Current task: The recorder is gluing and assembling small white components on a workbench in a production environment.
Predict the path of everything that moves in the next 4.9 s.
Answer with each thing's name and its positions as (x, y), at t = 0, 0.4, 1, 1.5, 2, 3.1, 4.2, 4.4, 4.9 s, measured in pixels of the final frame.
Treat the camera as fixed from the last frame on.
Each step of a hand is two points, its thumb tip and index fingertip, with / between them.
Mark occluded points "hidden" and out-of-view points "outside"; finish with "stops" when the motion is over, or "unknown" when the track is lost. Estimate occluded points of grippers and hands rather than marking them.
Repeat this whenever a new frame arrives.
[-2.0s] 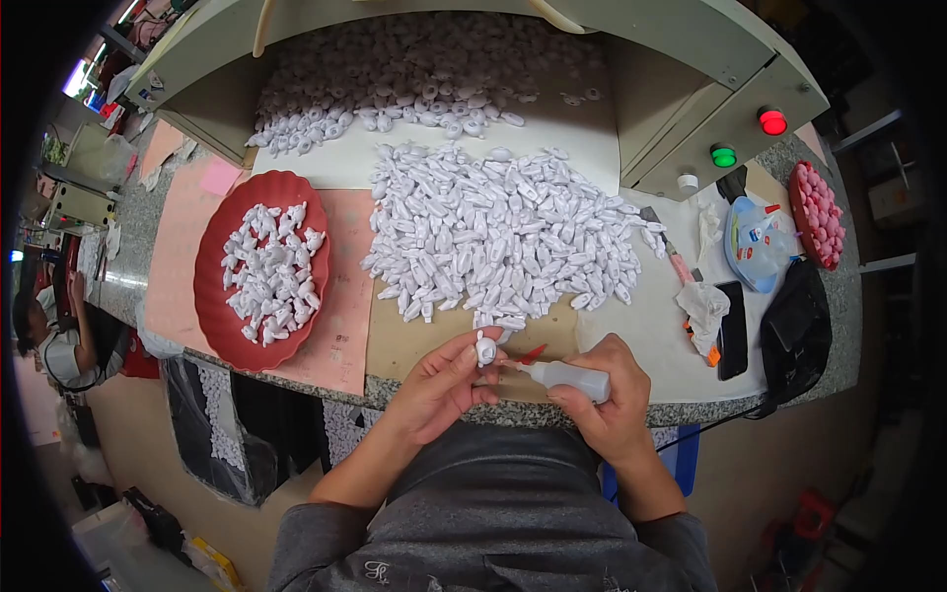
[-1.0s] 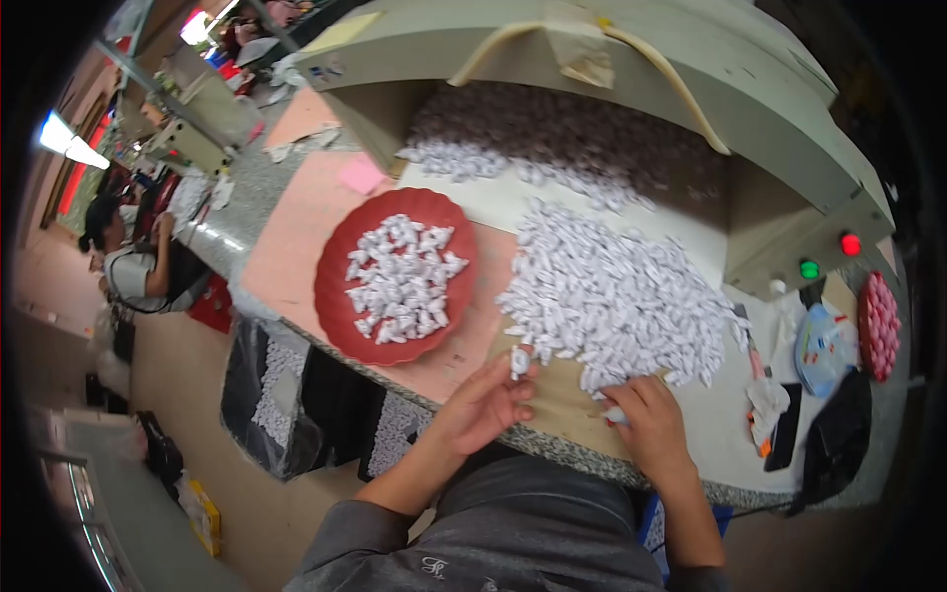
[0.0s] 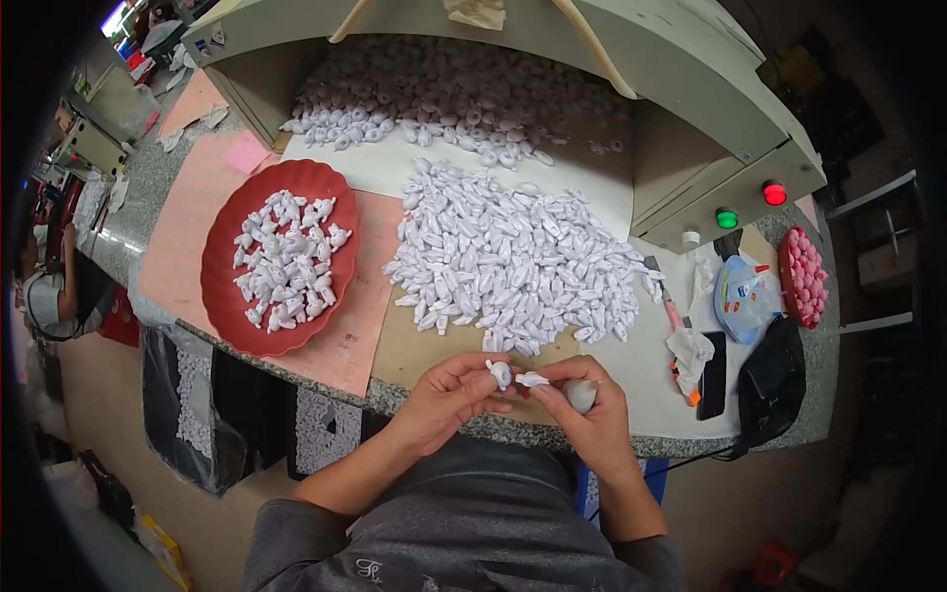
translucent glue bottle: (580, 394) (568, 404) (560, 417) (554, 417) (565, 393) (617, 385) (594, 400) (597, 407) (581, 407)
round white socket piece: (499, 373) (506, 389) (504, 397) (502, 393) (496, 382) hidden hidden hidden hidden
elongated white piece: (531, 380) (523, 395) (521, 402) (521, 398) (507, 379) hidden hidden hidden hidden
round white socket piece: hidden hidden hidden hidden hidden (539, 252) (496, 372) stops
left hand: (486, 377)/(506, 361) (495, 398)/(508, 377) (494, 407)/(504, 389) (494, 403)/(505, 385) (485, 380)/(503, 370) (541, 267)/(548, 239) (479, 370)/(500, 352) stops
right hand: (540, 391)/(546, 374) (533, 403)/(534, 388) (527, 416)/(530, 400) (528, 414)/(529, 394) (530, 395)/(529, 382) (591, 397)/(608, 376) (580, 415)/(589, 386) (577, 423)/(597, 388) (553, 422)/(584, 390)

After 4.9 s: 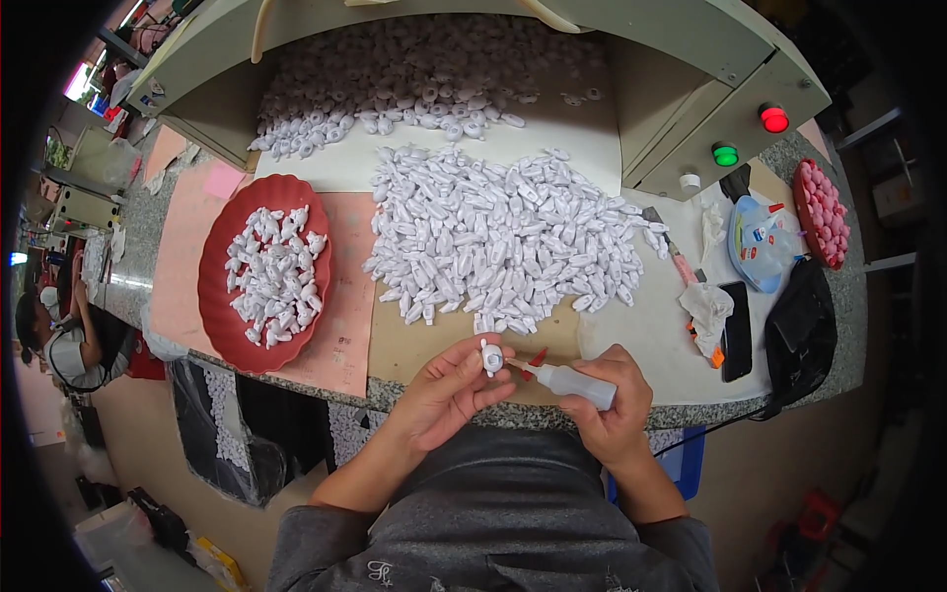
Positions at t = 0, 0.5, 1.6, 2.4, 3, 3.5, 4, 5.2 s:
translucent glue bottle: (579, 386) (574, 388) (603, 363) (576, 352) (547, 384) (549, 390) (545, 389) (629, 357)
round white socket piece: (491, 357) (492, 357) (489, 355) (455, 346) (482, 364) (489, 372) (488, 371) hidden
elongated white piece: hidden hidden hidden (535, 334) (498, 370) (504, 378) (503, 376) hidden
left hand: (471, 355)/(494, 337) (473, 357)/(497, 336) (467, 354)/(493, 335) (431, 349)/(453, 326) (471, 374)/(479, 351) (479, 379)/(492, 360) (479, 376)/(493, 361) (389, 190)/(390, 168)
right hand: (549, 405)/(580, 367) (546, 405)/(576, 368) (576, 377)/(596, 354) (539, 350)/(545, 334) (507, 381)/(509, 363) (516, 389)/(516, 375) (513, 388)/(514, 372) (592, 347)/(591, 337)

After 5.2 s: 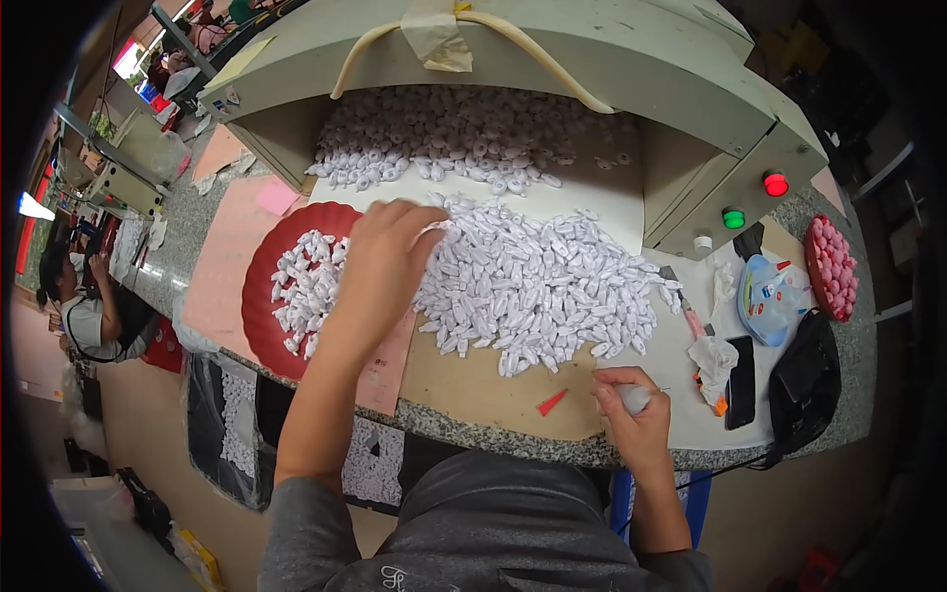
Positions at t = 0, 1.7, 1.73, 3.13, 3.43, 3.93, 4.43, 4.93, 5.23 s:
translucent glue bottle: (633, 398) (583, 417) (584, 417) (575, 417) (578, 420) (573, 418) (604, 402) (559, 376) (564, 382)
round white socket piece: hidden (499, 391) (500, 391) (499, 393) (498, 393) (498, 395) (491, 392) (471, 384) (473, 384)
left hand: (431, 235)/(433, 216) (483, 389)/(504, 375) (485, 389)/(505, 376) (483, 393)/(505, 377) (484, 392)/(504, 377) (484, 393)/(508, 378) (473, 389)/(499, 376) (453, 391)/(472, 368) (457, 389)/(472, 366)
right hand: (600, 387)/(601, 379) (559, 430)/(586, 401) (558, 429)/(584, 402) (549, 430)/(574, 402) (551, 431)/(577, 405) (549, 426)/(573, 401) (583, 417)/(600, 394) (552, 377)/(559, 359) (555, 392)/(564, 364)

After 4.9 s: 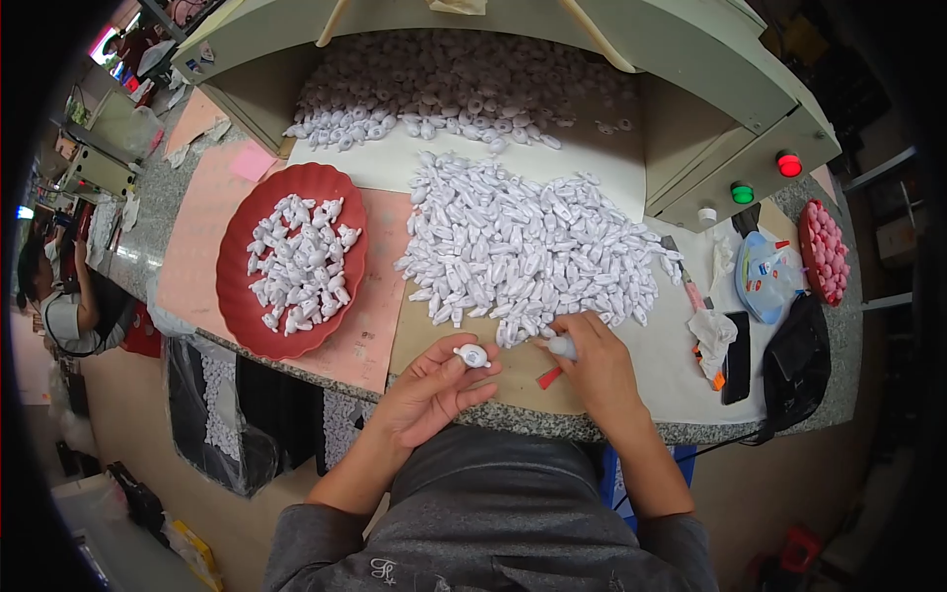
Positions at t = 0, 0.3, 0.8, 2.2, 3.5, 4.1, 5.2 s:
translucent glue bottle: (562, 348) (566, 354) (593, 366) (566, 377) (549, 361) (570, 360) (556, 415)
round white socket piece: (472, 355) (475, 355) (498, 363) (508, 363) (483, 350) (453, 322) hidden
elongated white piece: (547, 333) (555, 338) (541, 366) (524, 372) (498, 354) (458, 334) hidden
left hand: (454, 363)/(473, 338) (457, 361)/(473, 336) (485, 367)/(499, 349) (496, 373)/(505, 354) (475, 367)/(486, 344) (434, 333)/(455, 314) (555, 427)/(561, 402)
right hand: (555, 348)/(562, 329) (557, 364)/(568, 335) (555, 369)/(557, 358) (532, 381)/(538, 371) (512, 366)/(512, 347) (533, 361)/(533, 343) (711, 352)/(735, 328)

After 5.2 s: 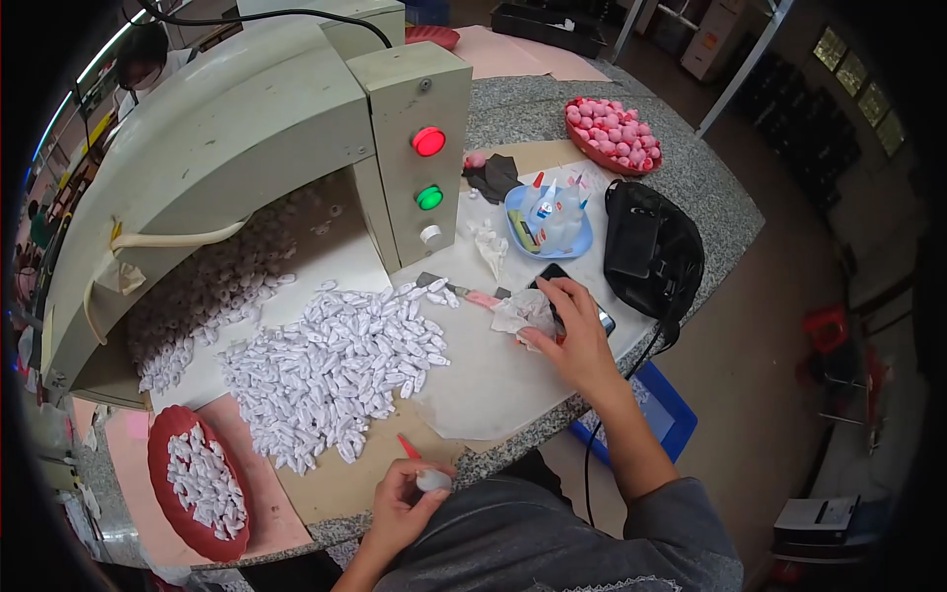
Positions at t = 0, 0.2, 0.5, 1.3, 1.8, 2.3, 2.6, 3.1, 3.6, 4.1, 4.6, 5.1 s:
translucent glue bottle: (434, 481) (421, 470) (412, 466) (416, 455) (417, 456) (416, 457) (416, 456) (417, 456) (408, 459) (466, 494) (520, 496) (516, 498)
crumpled white tissue: (522, 314) (512, 293) (492, 259) stops
orange lighter: (525, 339) (525, 339) (534, 340) (475, 418) (467, 425) (471, 424) (472, 423) (471, 422) (534, 353) stops
pink-handled utility knife: (482, 299) (482, 299) (482, 299) (482, 299) (482, 299) (482, 299) (482, 299) (482, 299) (482, 299) (499, 297) (581, 442) (572, 448)
left hand: (441, 490)/(429, 469) (433, 479)/(420, 459) (427, 474)/(416, 452) (429, 462)/(411, 441) stops
right hand: (535, 330)/(539, 293) (528, 308)/(530, 282) (546, 348)/(546, 327) (477, 386)/(474, 411) (468, 398)/(468, 395) (470, 399)/(469, 395) (470, 398)/(469, 397) (469, 393)/(471, 396) (494, 389)/(501, 377) (519, 310)/(518, 294) (587, 448)/(582, 433) (576, 456)/(572, 442)

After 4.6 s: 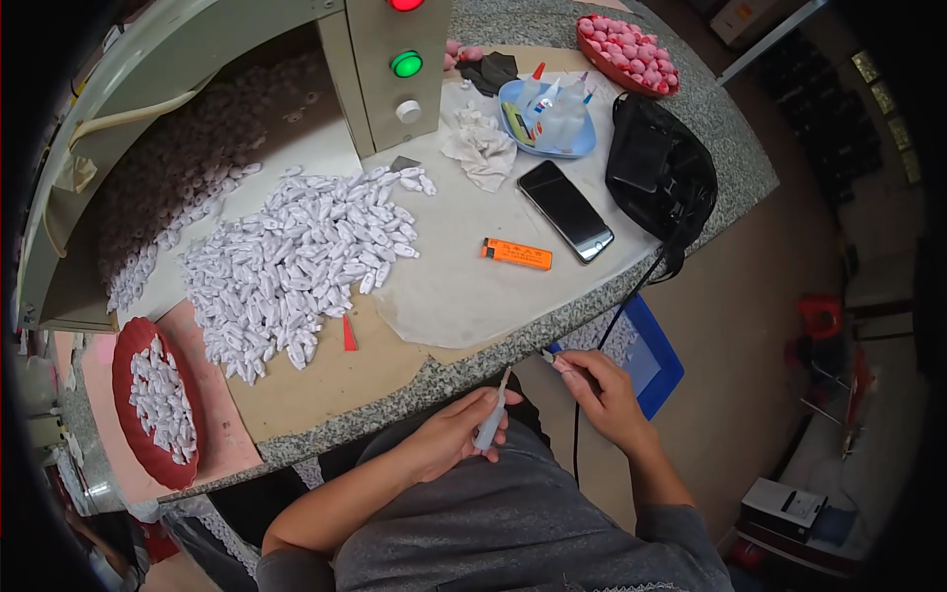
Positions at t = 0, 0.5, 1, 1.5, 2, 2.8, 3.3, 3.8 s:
translucent glue bottle: (490, 423) (485, 426) (478, 423) (472, 424) (473, 426) (466, 423) (477, 364) (567, 299)
pink-handled utility knife: (564, 366) (556, 372) (552, 370) (554, 367) (551, 375) (555, 361) (532, 289) (532, 289)
left hand: (493, 394)/(515, 404) (493, 396)/(507, 407) (486, 393)/(502, 405) (483, 389)/(497, 408) (486, 392)/(494, 412) (475, 387)/(496, 412) (486, 366)/(502, 343) (493, 177)/(488, 165)
right hand: (570, 375)/(566, 357) (557, 383)/(553, 366) (553, 383)/(553, 368) (558, 380)/(557, 364) (557, 383)/(553, 368) (561, 377)/(558, 359) (496, 374)/(491, 331) (554, 313)/(543, 285)

